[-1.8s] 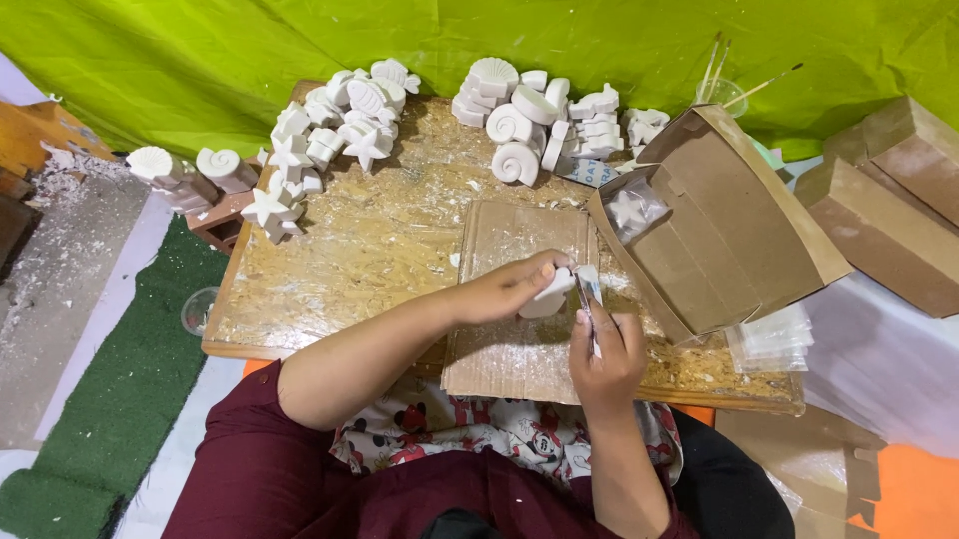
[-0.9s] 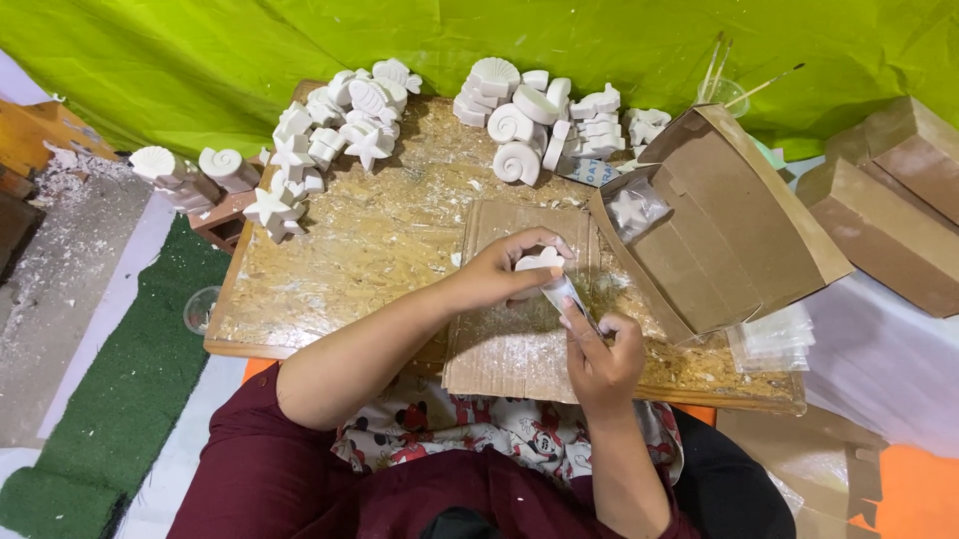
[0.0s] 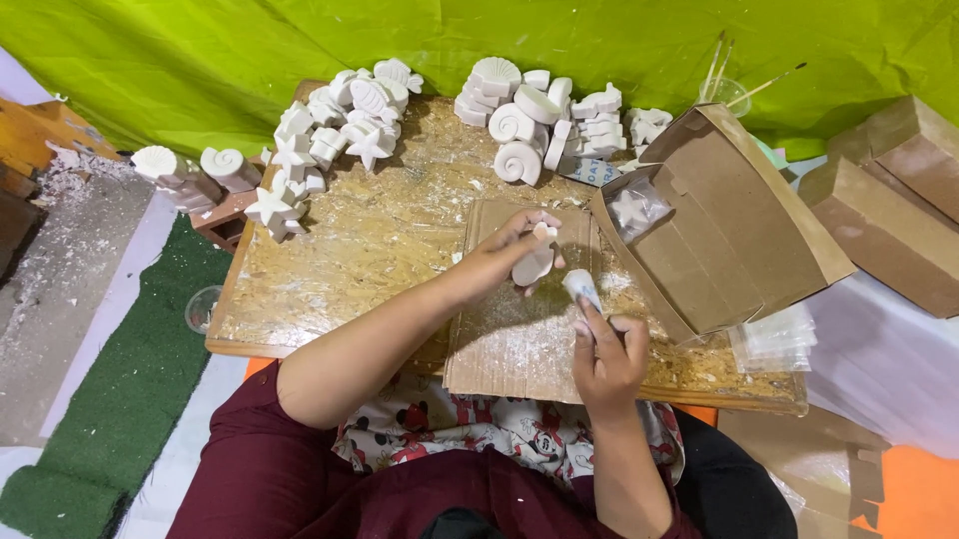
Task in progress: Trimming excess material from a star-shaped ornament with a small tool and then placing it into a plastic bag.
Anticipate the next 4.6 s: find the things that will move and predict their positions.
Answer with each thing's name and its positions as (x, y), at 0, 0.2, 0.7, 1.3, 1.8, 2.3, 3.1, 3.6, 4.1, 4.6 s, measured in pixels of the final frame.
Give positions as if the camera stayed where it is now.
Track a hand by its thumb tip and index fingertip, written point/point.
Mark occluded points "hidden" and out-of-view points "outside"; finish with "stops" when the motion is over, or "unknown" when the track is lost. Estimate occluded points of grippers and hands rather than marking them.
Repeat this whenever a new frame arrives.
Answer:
white plaster ornament: (535, 258) (540, 260) (548, 291) (546, 294) (545, 295) (549, 275) (546, 299) (540, 260) (547, 271) (541, 266)
small flat trimming tool: (584, 295) (588, 295) (573, 294) (577, 289) (569, 296) (555, 307) (568, 295) (556, 305) (558, 310) (563, 297)
left hand: (539, 240)/(556, 225) (528, 220)/(565, 232) (525, 226)/(572, 260) (521, 227)/(563, 259) (530, 229)/(574, 268) (517, 221)/(564, 254) (542, 236)/(580, 274) (513, 210)/(566, 234) (533, 228)/(575, 256) (524, 218)/(565, 261)
right hand: (584, 328)/(584, 303) (584, 326)/(588, 301) (577, 316)/(571, 293) (579, 313)/(575, 289) (571, 319)/(566, 298) (554, 324)/(549, 302) (566, 318)/(567, 301) (553, 328)/(549, 306) (554, 330)/(554, 316) (562, 323)/(564, 303)

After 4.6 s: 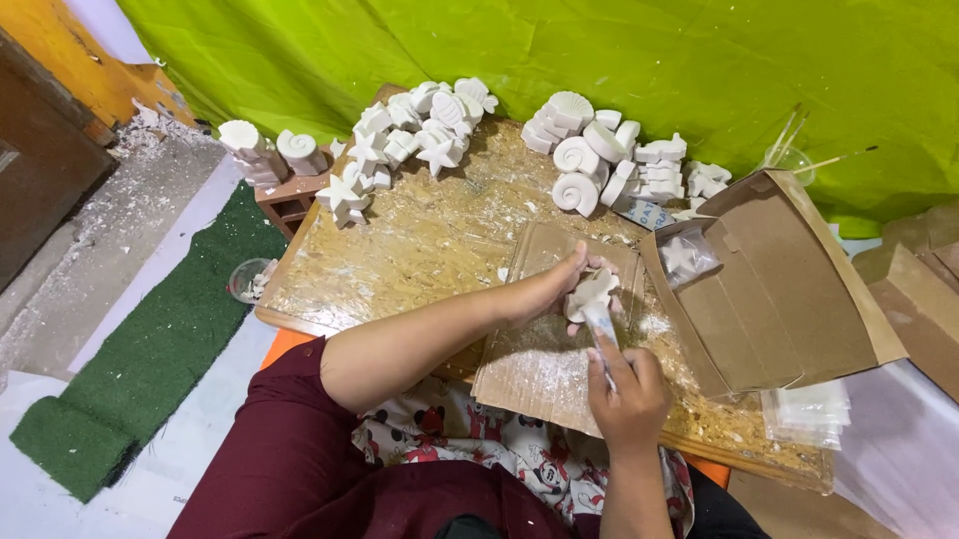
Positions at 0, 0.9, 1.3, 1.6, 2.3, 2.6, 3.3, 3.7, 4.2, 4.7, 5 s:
white plaster ornament: (590, 295) (589, 327) (595, 300) (591, 317) (571, 260) (573, 262) (577, 254) (580, 250) (594, 269) (629, 344) (642, 339)
small flat trimming tool: (601, 329) (611, 327) (594, 330) (650, 315) (674, 341) stops
clear plastic bag: hidden hidden hidden hidden hidden hidden (927, 397) (723, 321) (593, 347) (584, 344) (584, 344)
left hand: (583, 246)/(613, 295) (592, 271)/(622, 306) (581, 234)/(618, 279) (572, 251)/(609, 294) (561, 227)/(566, 229) (567, 232)/(587, 246) (571, 244)/(570, 220) (568, 234)/(582, 235) (594, 294)/(601, 246) (615, 356)/(646, 329) (596, 300)/(593, 290)
right hand: (597, 355)/(603, 336) (603, 352)/(605, 336) (584, 359)/(582, 338) (627, 342)/(630, 323) (886, 424)/(900, 420) (793, 402)/(811, 388) (931, 476)/(883, 469) (680, 399)/(671, 399) (585, 365)/(600, 341) (630, 357)/(654, 338) (660, 351)/(666, 336)

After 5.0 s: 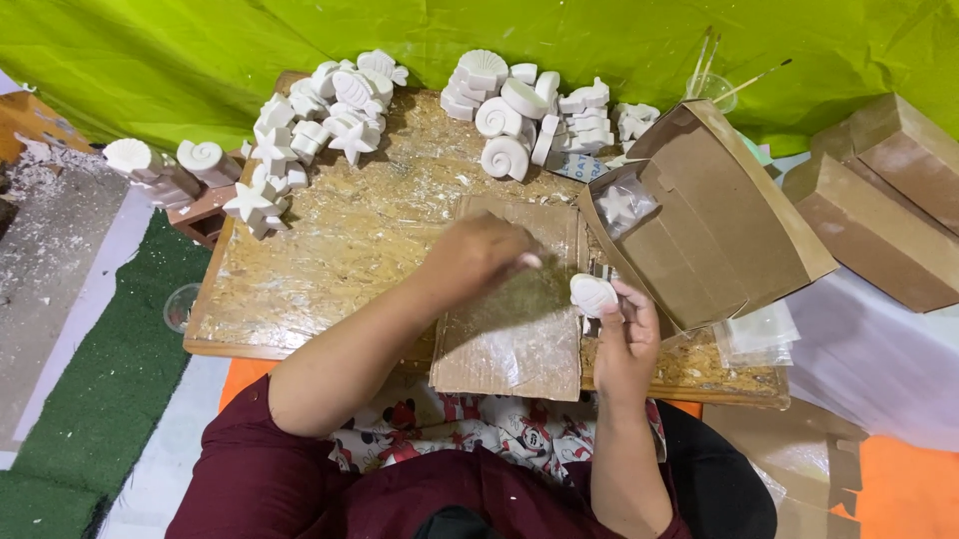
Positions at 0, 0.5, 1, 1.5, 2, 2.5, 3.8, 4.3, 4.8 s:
white plaster ornament: (593, 295) (610, 294) (613, 294) (621, 299) (617, 298) (602, 300) (563, 217) (547, 230) (555, 216)
clear plastic bag: (517, 310) (520, 302) (516, 303) (516, 305) (517, 303) (520, 322) (508, 286) (504, 280) (513, 279)
left hand: (539, 266)/(534, 256) (485, 293)/(481, 227) (470, 246)/(477, 237) (484, 246)/(478, 227) (474, 254)/(480, 241) (519, 259)/(521, 251) (513, 235)/(506, 232) (511, 228)/(507, 228) (522, 238)/(523, 234)
right hand: (611, 305)/(616, 288) (614, 302)/(633, 278) (610, 305)/(635, 281) (615, 304)/(638, 289) (609, 302)/(634, 289) (586, 303)/(618, 289) (551, 224)/(588, 194) (534, 240)/(574, 210) (547, 219)/(581, 192)

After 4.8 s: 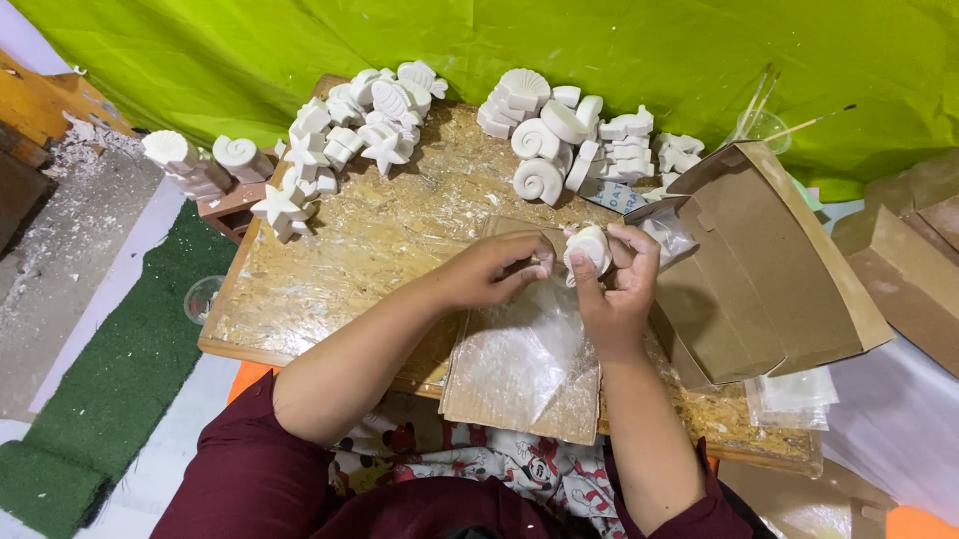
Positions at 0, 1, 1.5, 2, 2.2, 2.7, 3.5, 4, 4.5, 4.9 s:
white plaster ornament: (587, 252) (559, 283) (543, 292) (568, 256) (564, 264) (550, 272) (544, 260) (522, 295) (559, 251) (562, 241)
clear plastic bag: (542, 329) (514, 337) (492, 337) (540, 318) (544, 320) (538, 318) (550, 286) (536, 265) (587, 229) (603, 237)
left hand: (551, 272)/(552, 268) (548, 267)/(558, 260) (548, 262)/(558, 259) (538, 244)/(544, 254) (541, 242)/(548, 243) (544, 233)/(550, 234) (551, 241)/(549, 236) (536, 223)/(536, 217) (541, 245)/(541, 228) (546, 258)/(538, 232)
right hand: (579, 254)/(618, 229) (567, 261)/(558, 246) (537, 295)/(527, 268) (577, 244)/(578, 234) (576, 246)/(569, 242) (564, 254)/(556, 252) (560, 248)/(561, 235) (532, 272)/(541, 251) (561, 260)/(580, 245) (580, 237)/(601, 233)

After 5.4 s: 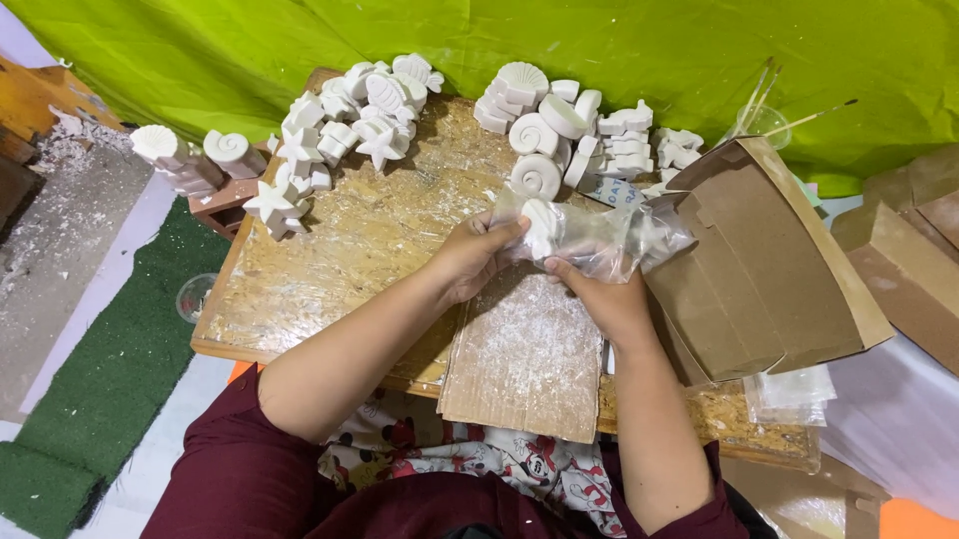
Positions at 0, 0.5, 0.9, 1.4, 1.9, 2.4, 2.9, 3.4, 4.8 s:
white plaster ornament: (539, 228) (522, 228) (535, 233) (524, 236) (517, 241) (522, 232) (532, 255) (544, 273) (533, 290)
clear plastic bag: (584, 237) (549, 240) (594, 224) (593, 229) (571, 256) (594, 224) (601, 226) (599, 244) (534, 311)
left hand: (528, 222)/(527, 217) (531, 229)/(525, 217) (532, 222)/(536, 212) (531, 227)/(516, 207) (532, 231)/(510, 209) (539, 233)/(530, 213) (542, 262)/(538, 236) (549, 264)/(548, 254) (501, 331)/(517, 325)
right hand: (550, 262)/(566, 250) (546, 268)/(549, 290) (613, 230)/(604, 235) (554, 256)/(582, 229) (540, 275)/(563, 245) (597, 245)/(605, 230) (612, 229)/(604, 214) (698, 244)/(673, 204) (556, 345)/(541, 334)

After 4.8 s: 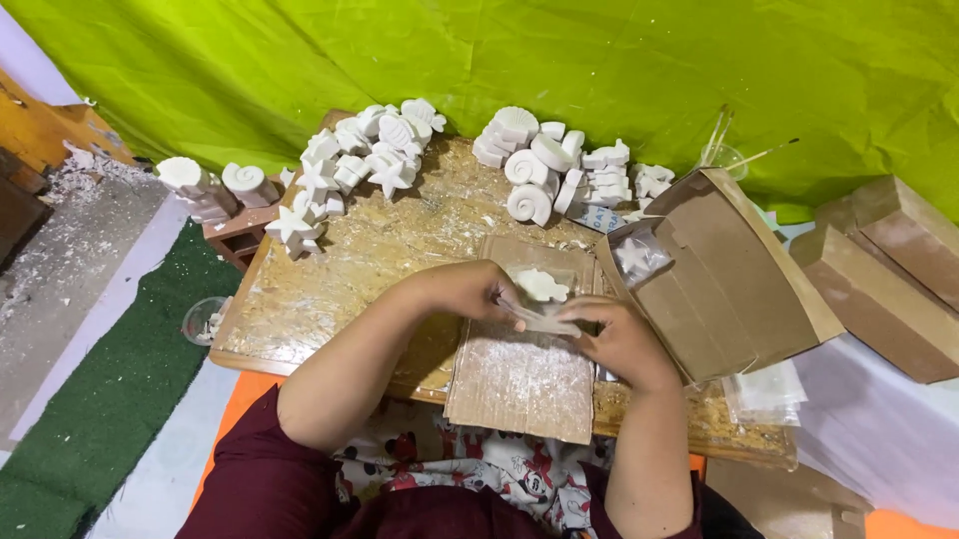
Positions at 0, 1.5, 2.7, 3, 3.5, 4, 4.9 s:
white plaster ornament: (541, 284) (555, 277) (544, 310) (542, 311) (559, 303) (611, 302) (662, 271)
clear plastic bag: (542, 304) (549, 304) (541, 314) (545, 315) (562, 305) (616, 302) (667, 271)
left hand: (512, 323)/(526, 317) (524, 347)/(540, 305) (523, 294)/(541, 270) (527, 350)/(553, 302) (540, 308)/(558, 297) (565, 310)/(577, 285) (557, 288)/(563, 271)
right hand: (563, 335)/(549, 325) (566, 325)/(560, 324) (541, 345)/(546, 321) (552, 332)/(552, 313) (564, 324)/(577, 316) (625, 315)/(646, 297) (669, 275)/(685, 266)

